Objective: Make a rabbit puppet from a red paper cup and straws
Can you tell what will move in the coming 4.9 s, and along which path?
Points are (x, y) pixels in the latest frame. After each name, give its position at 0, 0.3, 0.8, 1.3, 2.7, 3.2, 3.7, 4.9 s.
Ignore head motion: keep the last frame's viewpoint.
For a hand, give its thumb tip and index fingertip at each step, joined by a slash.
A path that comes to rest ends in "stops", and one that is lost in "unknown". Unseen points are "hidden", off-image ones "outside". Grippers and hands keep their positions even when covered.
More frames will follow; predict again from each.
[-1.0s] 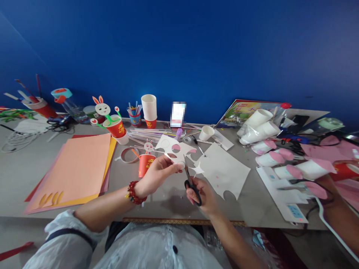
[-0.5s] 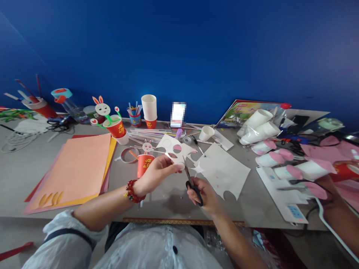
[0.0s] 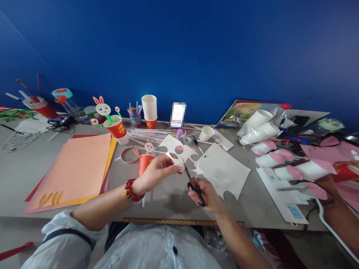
white paper scrap with round holes: (177, 150) (180, 150) (184, 153) (184, 154) (192, 155) (195, 156) (196, 161) (199, 162)
left hand: (183, 167)/(181, 167) (183, 166)/(179, 167) (187, 169)/(180, 171) (186, 171)/(180, 172) (184, 169)/(178, 170) (186, 169)/(181, 169) (185, 170)/(179, 174) (186, 170)/(179, 174)

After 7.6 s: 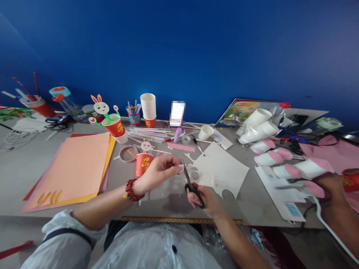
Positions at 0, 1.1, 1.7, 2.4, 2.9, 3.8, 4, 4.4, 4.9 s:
white paper scrap with round holes: (202, 179) (185, 178) stops

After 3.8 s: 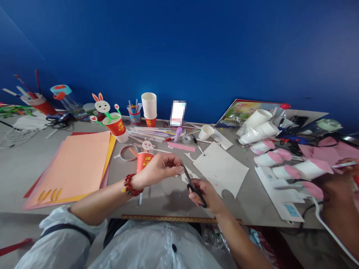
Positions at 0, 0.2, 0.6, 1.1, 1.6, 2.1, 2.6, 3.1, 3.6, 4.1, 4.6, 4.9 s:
black-handled scissors: (191, 184) (191, 184) (191, 183) (190, 183) (191, 183) (198, 182) (206, 177) (205, 177) (213, 180) stops
small white paper circle: (181, 170) (181, 170) (180, 168) (180, 169) (180, 169) (178, 166) (171, 174) (172, 183) (171, 183) (171, 179) (173, 170) (172, 168)
small white paper circle: hidden hidden hidden hidden hidden hidden (173, 168) (173, 168) (173, 168) (173, 168) (178, 161) (178, 163)
left hand: (185, 170)/(180, 171) (185, 169)/(180, 171) (184, 168)/(180, 170) (184, 168)/(180, 170) (184, 169)/(180, 171) (179, 164)/(177, 167) (172, 173)/(171, 171) (174, 184)/(172, 184) (171, 182)/(168, 184) (171, 179)/(173, 175) (175, 169)/(171, 169) (174, 168)/(171, 165)
right hand: (187, 195)/(195, 194) (187, 194)/(195, 194) (187, 193)/(195, 194) (189, 192)/(194, 194) (189, 193)/(194, 195) (191, 187)/(197, 189) (203, 182)/(209, 181) (208, 180)/(211, 178) (190, 175)/(187, 172) (174, 168)/(173, 167) (179, 160)/(178, 159) (179, 163)/(178, 161)

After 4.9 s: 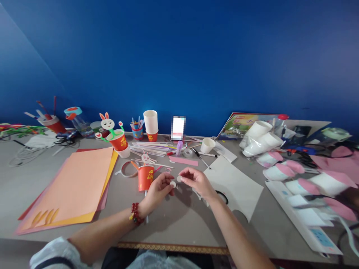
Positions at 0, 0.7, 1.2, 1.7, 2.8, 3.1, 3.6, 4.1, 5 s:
small white paper circle: (173, 185) (173, 188) (175, 199) (175, 195) hidden hidden (174, 194) stops
small white paper circle: (179, 179) (178, 186) (178, 186) (176, 182) stops
white marker with red end: (168, 154) (168, 154) (168, 154) (168, 154) (168, 154) (168, 154) hidden hidden (185, 182)
left hand: (176, 184)/(173, 180) (176, 186)/(173, 184) (174, 197)/(177, 197) (175, 197)/(180, 193) (179, 203)/(180, 185) (179, 205)/(180, 185) (165, 197)/(168, 193) (153, 201)/(159, 200) (174, 192)/(173, 198)
right hand: (181, 178)/(180, 176) (180, 183)/(176, 184) (181, 182)/(177, 184) (181, 177)/(176, 178) (216, 158)/(214, 159) (202, 163)/(200, 164) (172, 157)/(171, 152) unknown

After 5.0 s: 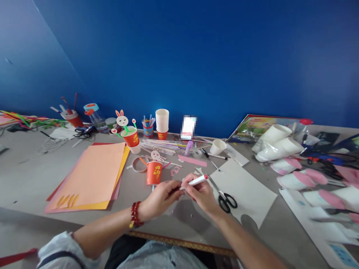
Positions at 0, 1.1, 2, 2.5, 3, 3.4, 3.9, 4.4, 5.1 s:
white marker with red end: (196, 181) (214, 181) (201, 185) (197, 186) stops
left hand: (185, 189)/(183, 195) (174, 179)/(174, 180) (180, 208)/(184, 195) stops
right hand: (183, 182)/(184, 187) (198, 179)/(199, 184) (193, 186)/(193, 188) (189, 186)/(191, 191) (189, 186)/(190, 191) (188, 187)/(189, 191) (188, 187)/(189, 191) (188, 187)/(189, 191) (190, 187)/(192, 192)

